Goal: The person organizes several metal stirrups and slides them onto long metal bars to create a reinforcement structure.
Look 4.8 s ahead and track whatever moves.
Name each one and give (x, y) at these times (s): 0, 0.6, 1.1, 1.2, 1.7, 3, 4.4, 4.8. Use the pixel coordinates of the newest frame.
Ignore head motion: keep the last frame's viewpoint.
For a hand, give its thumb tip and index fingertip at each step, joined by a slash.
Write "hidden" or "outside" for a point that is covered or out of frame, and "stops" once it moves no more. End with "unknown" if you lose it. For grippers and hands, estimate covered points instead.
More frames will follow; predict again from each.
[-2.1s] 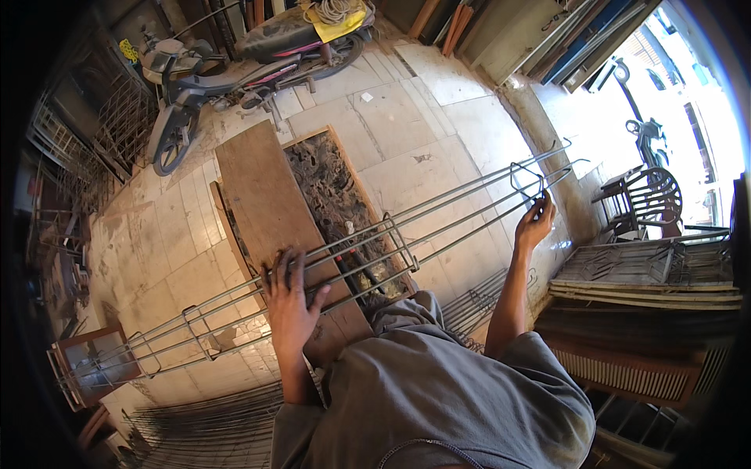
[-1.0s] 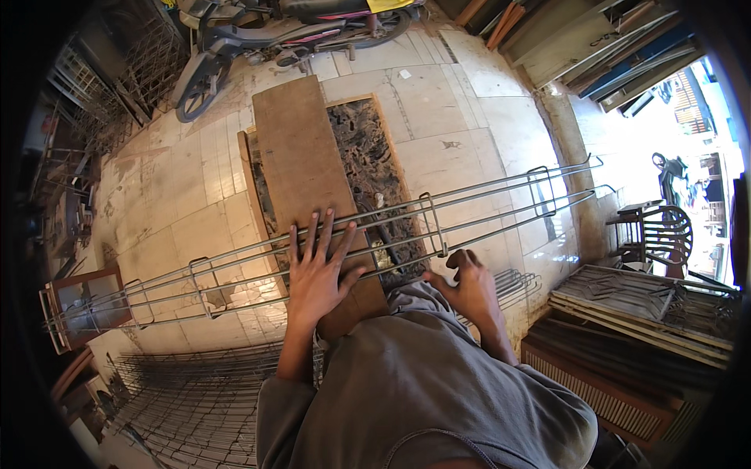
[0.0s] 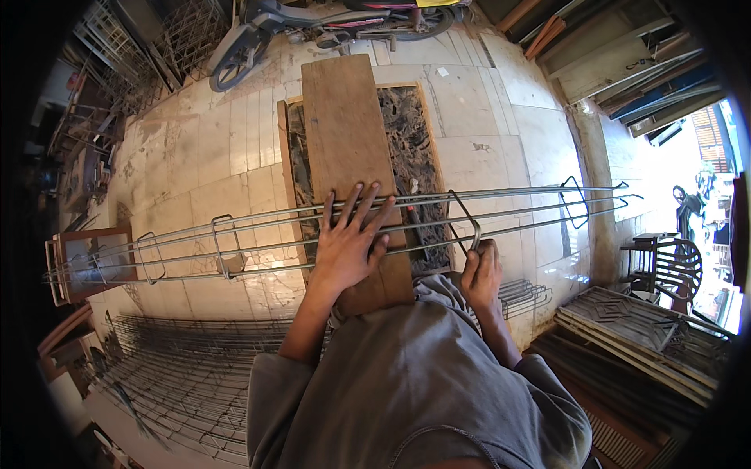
rectangular metal stirrup: (465, 223) (456, 207) (466, 209) stops
bunch of long metal bars: (329, 229) (328, 230) (339, 226) (341, 223) (329, 223) (208, 254) (156, 255) (151, 252)
left hand: (385, 238)/(393, 199) (381, 237)/(396, 200) (382, 236)/(386, 208) (384, 237)/(385, 211) (379, 230)/(373, 203) (380, 234)/(375, 194) (213, 254)/(201, 229) (213, 248)/(205, 228)
right hand: (468, 252)/(474, 250) (464, 168)/(478, 172) (521, 208)/(526, 206) (510, 207)/(516, 203) (506, 206)/(512, 190) (493, 238)/(496, 223) (243, 280)/(250, 273) (225, 256)/(236, 260)

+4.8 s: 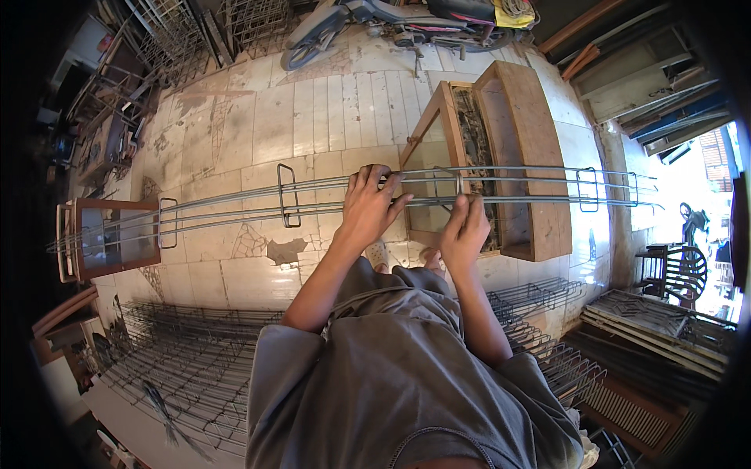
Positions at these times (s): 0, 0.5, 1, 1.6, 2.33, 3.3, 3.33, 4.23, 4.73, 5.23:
rectangular metal stirrup: (289, 196) (289, 196) (289, 196) (289, 196) (289, 196) (294, 214) (293, 213) (282, 202) stops
bunch of long metal bars: (305, 196) (310, 192) (324, 189) (317, 200) (317, 200) (220, 216) (224, 213) (222, 214) (249, 207) (249, 207)
left hand: (408, 197)/(399, 175) (409, 200)/(400, 172) (402, 204)/(397, 168) (393, 217)/(395, 168) (292, 254)/(271, 229) (251, 224)/(244, 198) (251, 223)/(245, 198) (252, 232)/(247, 186) (246, 227)/(239, 186) (130, 229)/(128, 223)
right hand: (458, 199)/(459, 206) (435, 160)/(447, 159) (436, 223)/(454, 205) (422, 227)/(446, 208) (444, 255)/(457, 244) (298, 249)/(301, 247) (297, 247)/(299, 247) (288, 234)/(304, 228) (280, 238)/(290, 226) (252, 269)/(257, 264)

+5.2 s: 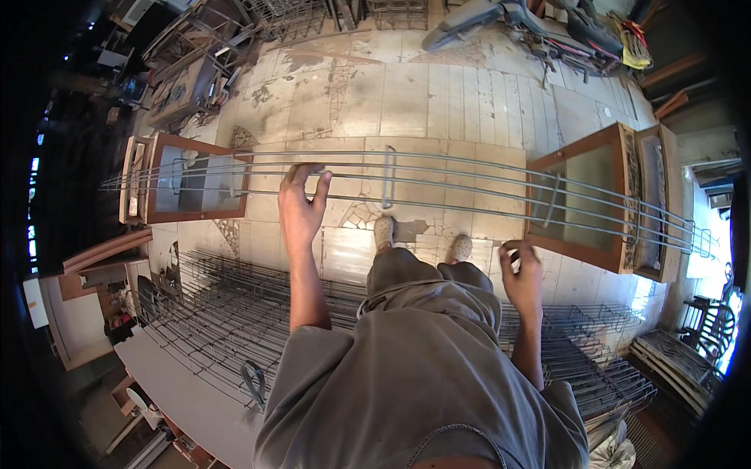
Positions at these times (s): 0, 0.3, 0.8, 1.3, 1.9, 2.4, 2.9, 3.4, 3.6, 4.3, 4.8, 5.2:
rectangular metal stirrup: (388, 177) (388, 177) (400, 187) (392, 161) (385, 177) stops
rectangular metal stirrup: (238, 176) (238, 176) (238, 176) (238, 176) (238, 176) (238, 176) (238, 176) (255, 177) (238, 171) stops
bunch of long metal bars: (375, 175) (375, 175) (385, 191) (385, 181) (351, 177) (351, 177) (351, 177) (309, 176) (295, 174) (266, 168) (258, 172) (258, 172)
left hand: (329, 173)/(322, 164) (322, 174)/(317, 159) (317, 185)/(319, 161) (320, 186)/(324, 165) (315, 186)/(314, 157) (201, 194)/(197, 183) (232, 181)/(230, 160) (233, 184)/(234, 164) (236, 184)/(238, 163) (245, 183)/(245, 156) (152, 184)/(152, 178) (170, 188)/(165, 175)
right hand: (503, 253)/(508, 249) (408, 223)/(416, 212) (397, 223)/(409, 219) (399, 146)/(404, 137) (382, 229)/(388, 225) (295, 251)/(307, 228) (268, 202)/(278, 193) (264, 207)/(268, 201) (253, 205)/(259, 201) (246, 137)/(258, 138) (234, 230)/(240, 229) (182, 207)/(187, 188)

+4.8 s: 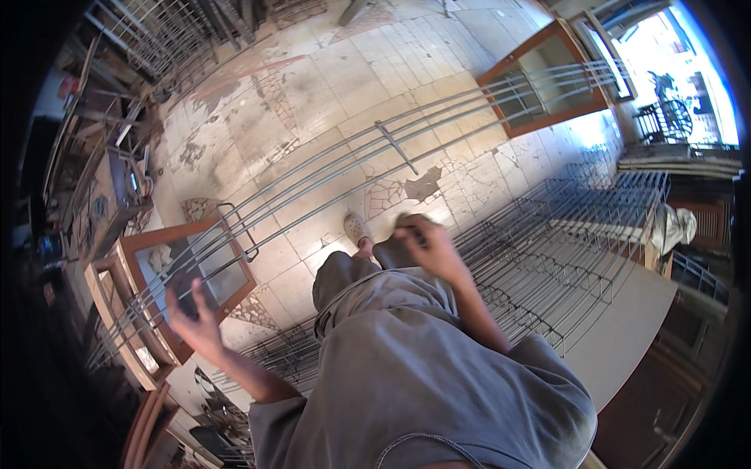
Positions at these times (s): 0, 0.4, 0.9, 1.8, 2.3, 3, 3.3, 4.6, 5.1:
rectangular metal stirrup: (238, 231) (238, 231) (249, 221) (217, 232) (225, 241) stops
bunch of long metal bars: (428, 129) (428, 129) (310, 180) (280, 194) (254, 219) (217, 251) (165, 301) (116, 347) (103, 366)
left hand: (194, 279)/(180, 275) (206, 280)/(186, 266) (200, 265)/(190, 253) (204, 259)/(190, 240) (216, 265)/(194, 232) (204, 267)/(184, 240) (141, 318)/(130, 308) stops
right hand: (402, 233)/(404, 228) (258, 284)/(250, 250) (267, 248)/(271, 238) (211, 218)/(213, 209) (240, 251)/(247, 231) (236, 325)/(234, 315) (198, 320)/(193, 307) (139, 324)/(133, 317) (128, 298)/(132, 289)

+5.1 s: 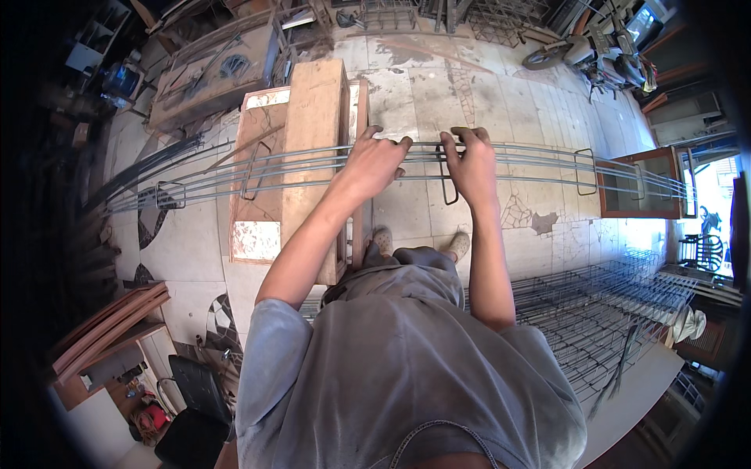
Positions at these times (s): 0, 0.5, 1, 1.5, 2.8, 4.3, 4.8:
bunch of long metal bars: (552, 166) (563, 174) (563, 174) (563, 174) (563, 174) (357, 158) (354, 158)
left hand: (398, 171)/(404, 143) (400, 177)/(404, 138) (400, 170)/(391, 140) (140, 190)/(137, 185) (154, 222)/(156, 191) (233, 188)/(240, 171) (234, 184)/(243, 169)
right hand: (447, 137)/(456, 133) (478, 222)/(483, 214) (468, 233)/(467, 227) (301, 258)/(305, 251) (171, 231)/(180, 219) (248, 184)/(254, 186) (251, 145)/(261, 154)

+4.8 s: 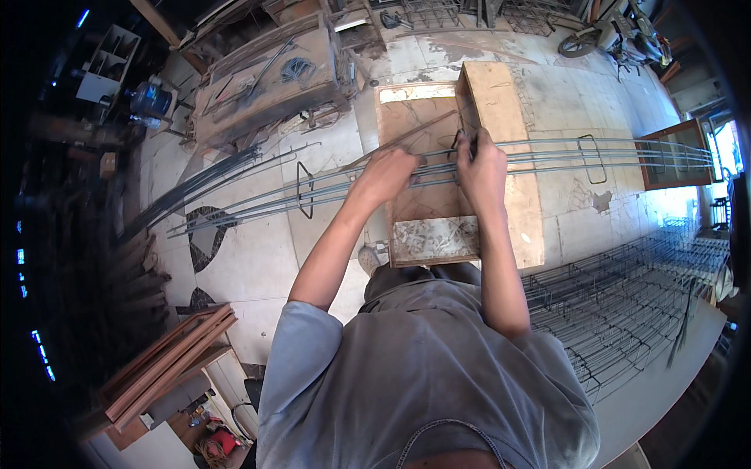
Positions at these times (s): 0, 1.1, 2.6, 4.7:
rectangular metal stirrup: (462, 155) (461, 171) (461, 171) hidden
bunch of long metal bars: (563, 155) (603, 146) stops
left hand: (414, 180)/(421, 163) (420, 203)/(424, 155) (276, 219)/(264, 197) (676, 234)/(674, 225)
right hand: (464, 137)/(471, 147) (487, 210)/(497, 190) (477, 206)/(495, 187) (695, 214)/(695, 214)

